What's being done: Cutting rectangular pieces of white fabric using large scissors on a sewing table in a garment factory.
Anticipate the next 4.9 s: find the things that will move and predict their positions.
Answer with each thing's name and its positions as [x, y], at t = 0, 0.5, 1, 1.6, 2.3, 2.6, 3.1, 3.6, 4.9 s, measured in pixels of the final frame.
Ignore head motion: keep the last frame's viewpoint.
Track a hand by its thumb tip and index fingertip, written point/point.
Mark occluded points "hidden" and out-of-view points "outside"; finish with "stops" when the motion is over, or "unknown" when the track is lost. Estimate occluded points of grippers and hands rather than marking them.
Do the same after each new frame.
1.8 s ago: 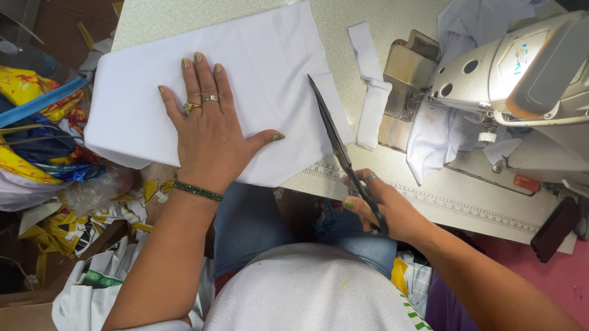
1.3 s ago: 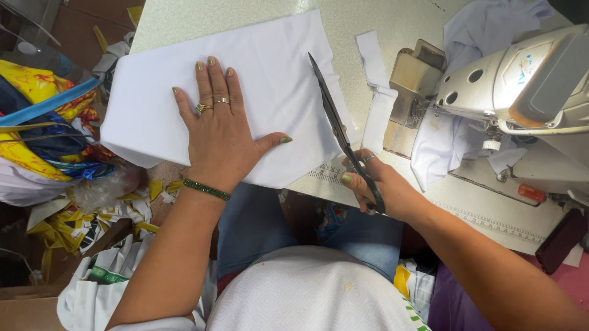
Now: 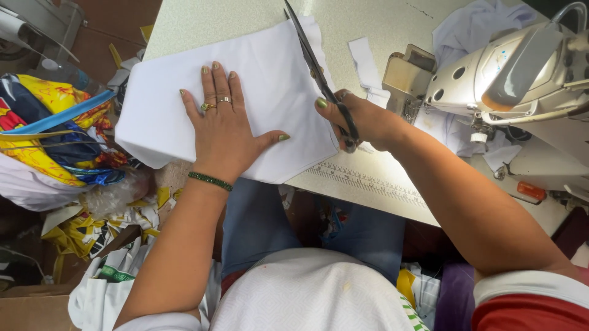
large black scissors: [319, 81] [370, 157] [401, 216] [358, 185] [348, 165] [351, 169] [342, 149] [333, 128] [317, 75]
left hand: [287, 133]/[231, 71] [297, 119]/[246, 57] [289, 118]/[236, 48] [273, 136]/[214, 72] [273, 136]/[213, 71] [273, 136]/[212, 71] [273, 136]/[212, 71] [272, 137]/[212, 72] [271, 136]/[230, 72]
right hand: [317, 102]/[334, 120] [383, 184]/[382, 197] [433, 265]/[408, 244] [366, 236]/[361, 208] [355, 208]/[353, 189] [358, 209]/[355, 199] [344, 185]/[343, 178] [334, 161]/[338, 158] [311, 108]/[326, 98]

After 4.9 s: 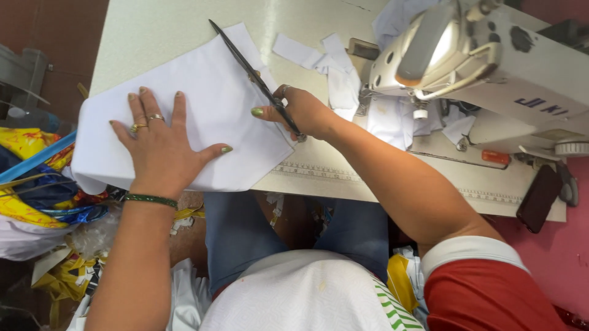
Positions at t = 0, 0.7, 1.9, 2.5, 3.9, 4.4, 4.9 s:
large black scissors: [258, 80] [360, 139] [318, 192] [320, 186] [291, 141] [284, 134] [269, 116]
left hand: [227, 145]/[176, 91] [237, 120]/[200, 66] [240, 152]/[184, 95] [241, 150]/[181, 95] stops
right hand: [254, 112]/[274, 100] [365, 165]/[372, 171] [330, 240]/[328, 211] [332, 227]/[329, 213] [300, 177]/[304, 174] [290, 163]/[296, 166] [272, 140]/[286, 147]

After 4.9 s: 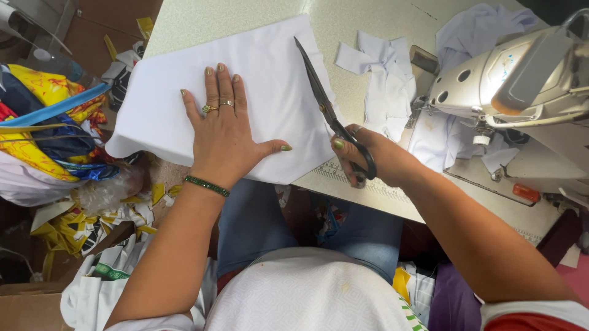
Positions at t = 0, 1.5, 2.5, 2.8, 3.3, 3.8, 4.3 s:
large black scissors: [329, 115] [419, 180] [425, 172] [424, 175] [403, 161] [435, 183] [413, 248]
large white fabric piece: [228, 103] [228, 103] [228, 103] [228, 103] [246, 108] [262, 102] [258, 106]
bunch of white fabric strips: [387, 81] [387, 81] [398, 79] [396, 47] stops
left hand: [290, 145]/[236, 75] [351, 127]/[346, 45] [398, 63]/[411, 54] [346, 64]/outside [311, 119]/[277, 61] [308, 99]/[262, 34] [230, 119]/[160, 66]
right hand: [331, 141]/[336, 149] [403, 218]/[438, 189] [409, 207]/[446, 180] [407, 208]/[447, 182] [402, 203]/[411, 173] [448, 226]/[439, 199] [465, 306]/[417, 270]

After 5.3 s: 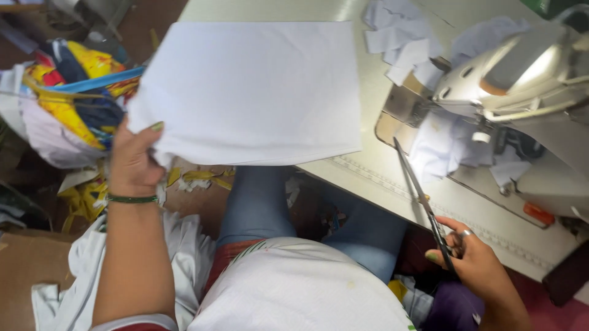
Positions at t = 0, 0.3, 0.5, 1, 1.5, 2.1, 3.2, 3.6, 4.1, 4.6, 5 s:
large black scissors: [424, 201] [423, 206] [423, 205] [424, 184] [421, 183] [419, 183] [422, 182] [421, 181] [421, 181] [361, 130] [354, 118]
large white fabric piece: [253, 92] [291, 90] [309, 91] [312, 98] [307, 102] [312, 89] [304, 105] [304, 100] [312, 89] [303, 97] [306, 99]
left hand: [163, 130]/[150, 97] [267, 93]/[263, 41] [351, 126]/[346, 70] [315, 57]/[325, 55] [344, 30]/[345, 27] [344, 131]/[338, 126] [330, 26]/[328, 31] [329, 35]/[333, 22] [342, 150]/[337, 109] [289, 180]/[282, 167] [285, 175]/[284, 173]
right hand: [429, 254]/[435, 220] [426, 257]/[432, 223] [425, 257]/[431, 222] [419, 234]/[431, 199] [416, 234]/[433, 198] [413, 232]/[433, 196] [415, 231]/[434, 196] [416, 230]/[435, 195] [414, 234]/[433, 199] [371, 177]/[383, 143] [367, 158]/[375, 132]

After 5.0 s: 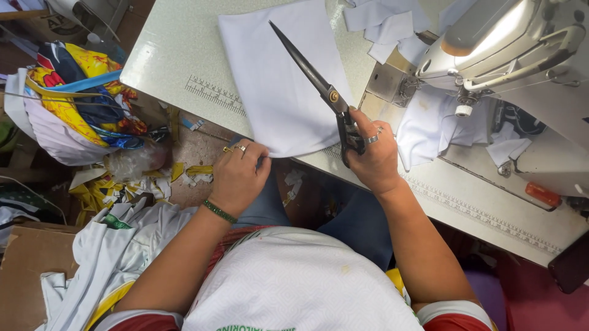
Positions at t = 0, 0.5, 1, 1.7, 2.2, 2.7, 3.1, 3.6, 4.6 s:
large black scissors: [333, 97] [338, 105] [407, 239] [372, 201] [358, 174] [355, 161] [354, 157] [353, 150] [341, 123]
left hand: [265, 159]/[263, 157] [279, 169]/[278, 160] [308, 111]/[283, 46] [307, 131]/[275, 64] [309, 138]/[278, 70] [304, 111]/[271, 43] [303, 108]/[269, 40] stops
right hand: [350, 139]/[353, 110] [361, 144]/[362, 117] [451, 299]/[416, 252] [369, 248]/[376, 216] [354, 221]/[361, 191] [358, 204]/[360, 191] [349, 201]/[358, 176] [354, 192]/[358, 176] [336, 167]/[348, 150]

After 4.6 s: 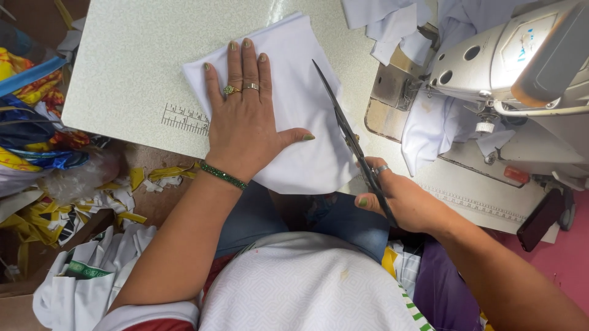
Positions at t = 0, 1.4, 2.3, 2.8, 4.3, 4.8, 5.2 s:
large black scissors: [352, 143] [338, 110] [332, 87] [336, 90] [357, 201] [360, 204] [346, 181]
left hand: [312, 135]/[263, 54] [311, 135]/[261, 53] [312, 134]/[261, 54] [308, 128]/[256, 46] [320, 156]/[280, 78] [319, 158]/[280, 78] [322, 164]/[282, 84]
right hand: [356, 197]/[359, 170] [337, 154]/[346, 147] [332, 131]/[342, 125] [338, 128]/[346, 114] [374, 266]/[356, 223] [372, 255]/[362, 232] [354, 237]/[348, 205]

